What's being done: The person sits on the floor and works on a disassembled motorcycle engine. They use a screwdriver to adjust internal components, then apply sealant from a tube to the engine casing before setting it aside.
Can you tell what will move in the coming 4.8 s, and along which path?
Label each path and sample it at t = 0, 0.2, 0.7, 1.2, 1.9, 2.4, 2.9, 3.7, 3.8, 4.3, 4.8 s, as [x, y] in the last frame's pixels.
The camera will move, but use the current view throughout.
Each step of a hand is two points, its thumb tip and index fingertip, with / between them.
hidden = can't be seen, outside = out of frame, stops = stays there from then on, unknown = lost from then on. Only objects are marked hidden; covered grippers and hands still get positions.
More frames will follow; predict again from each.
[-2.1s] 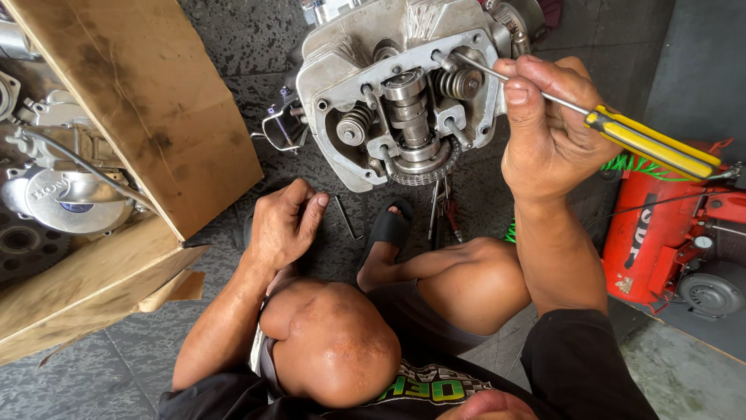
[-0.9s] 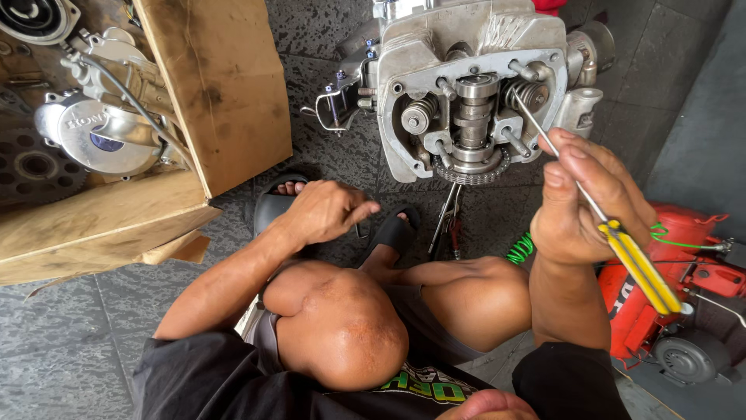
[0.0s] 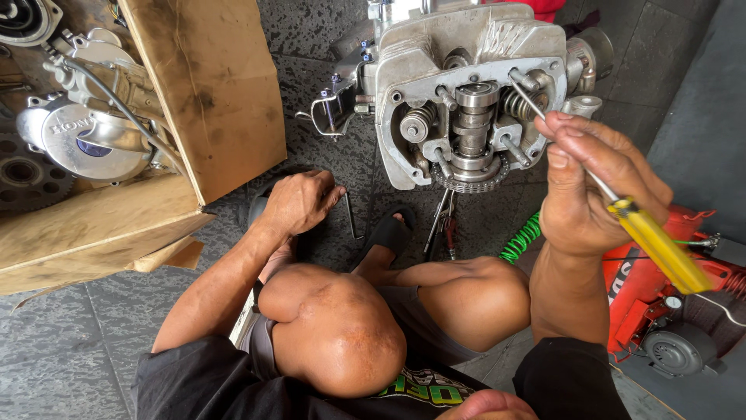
yellow-handled screwdriver: [607, 190] [632, 204] [584, 205] [612, 196] [656, 152] [640, 169] [624, 178] [583, 196] [573, 200] [548, 211] [518, 191]
right hand: [562, 145]/[574, 132] [576, 156]/[590, 141] [546, 148]/[556, 142] [569, 145]/[584, 135] [595, 124]/[608, 109] [584, 131]/[601, 119] [571, 149]/[588, 132] [546, 151]/[560, 142] [537, 153]/[552, 144] [516, 164]/[534, 153] [502, 150]/[516, 144]

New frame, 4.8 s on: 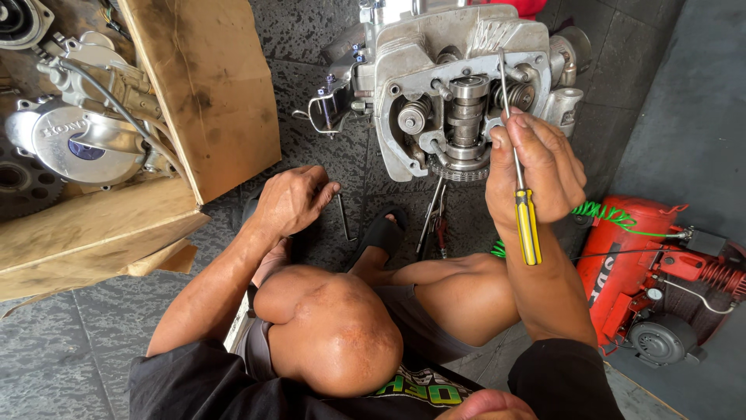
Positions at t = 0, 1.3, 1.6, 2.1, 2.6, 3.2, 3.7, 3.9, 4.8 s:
yellow-handled screwdriver: [518, 167] [660, 29] [653, 23] [654, 17] [650, 16] [642, 7] [638, 9] [646, 16] [673, 119]
left hand: [338, 185]/[319, 190] [331, 185]/[313, 192] [329, 185]/[312, 191] [329, 186]/[312, 191] [331, 186]/[313, 192] [331, 186]/[313, 190] [328, 186]/[311, 191] [329, 187]/[312, 192] [400, 87]/[385, 81]
right hand: [500, 127]/[514, 120] [609, 36]/[609, 37] [606, 30]/[607, 32] [607, 36]/[613, 30] [603, 34]/[603, 38] [592, 24]/[591, 23] [586, 29]/[586, 29] [595, 27]/[597, 21] [644, 110]/[661, 93]

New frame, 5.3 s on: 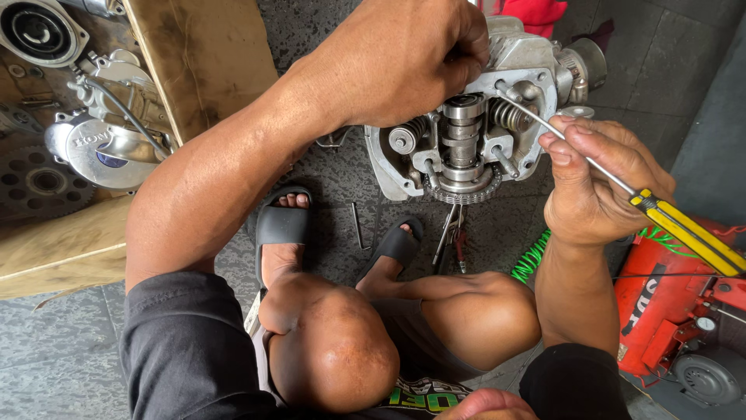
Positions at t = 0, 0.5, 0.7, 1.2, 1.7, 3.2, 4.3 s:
yellow-handled screwdriver: [627, 188] [595, 195] [566, 192] [624, 204] [605, 299] [439, 207] [356, 204]
left hand: [468, 71]/[475, 65] [466, 71]/[478, 66] [463, 73]/[475, 67] [475, 57]/[469, 53] [365, 226]/[359, 223] [355, 237]/[354, 223] outside
right hand: [561, 140]/[582, 133] [536, 143]/[556, 136] [515, 143]/[533, 136] [581, 185]/[602, 167] [541, 267]/[547, 261] [440, 229]/[440, 221] [443, 220]/[446, 202]

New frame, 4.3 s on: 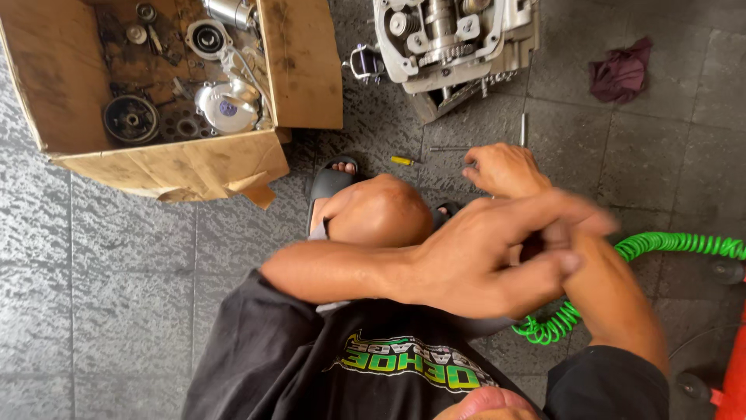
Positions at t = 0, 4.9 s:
right hand: [465, 173]/[469, 161] [608, 177]/[601, 192]

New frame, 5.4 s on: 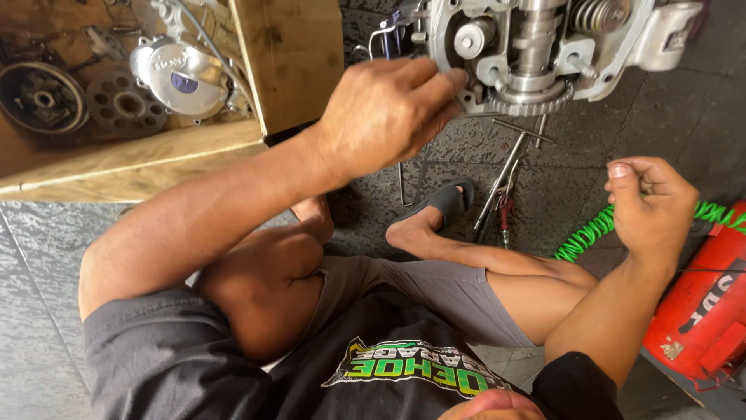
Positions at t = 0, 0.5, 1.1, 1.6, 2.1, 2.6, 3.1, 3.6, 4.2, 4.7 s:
left hand: [452, 110]/[458, 75] [448, 148]/[453, 137] [436, 206]/[416, 195] [471, 205]/[455, 193] [465, 141]/[501, 75] [468, 115]/[484, 75] [242, 73]/[222, 80] [229, 172]/[215, 192] [296, 261]/[284, 272] [277, 203]/[265, 212]
right hand: [618, 166]/[615, 171] [581, 176]/[590, 165] [567, 177]/[579, 158] [565, 173]/[579, 156] [560, 179]/[572, 157] [561, 179]/[573, 156] [601, 230]/[606, 214] [571, 235]/[572, 222] [579, 191]/[581, 185] unknown

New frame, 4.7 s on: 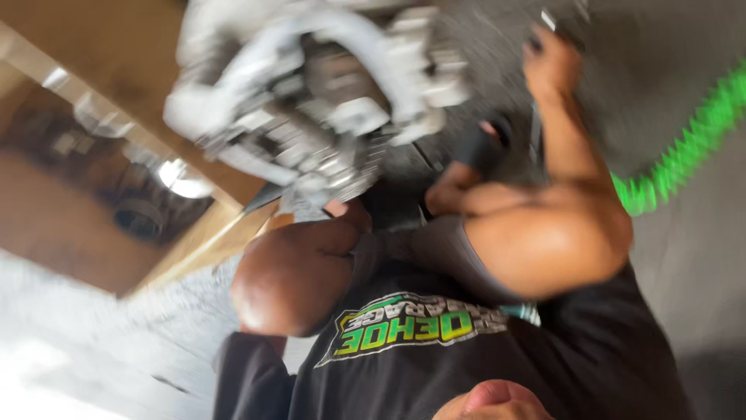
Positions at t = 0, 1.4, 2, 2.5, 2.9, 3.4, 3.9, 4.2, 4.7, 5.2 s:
left hand: [321, 214]/[317, 224] [251, 224]/[251, 222] [209, 107]/[142, 96] [161, 109]/[139, 124] [169, 112]/[140, 117] [202, 117]/[179, 111] [167, 130]/[148, 137] [190, 127]/[172, 135] [198, 118]/[188, 135] [185, 106]/[175, 125]

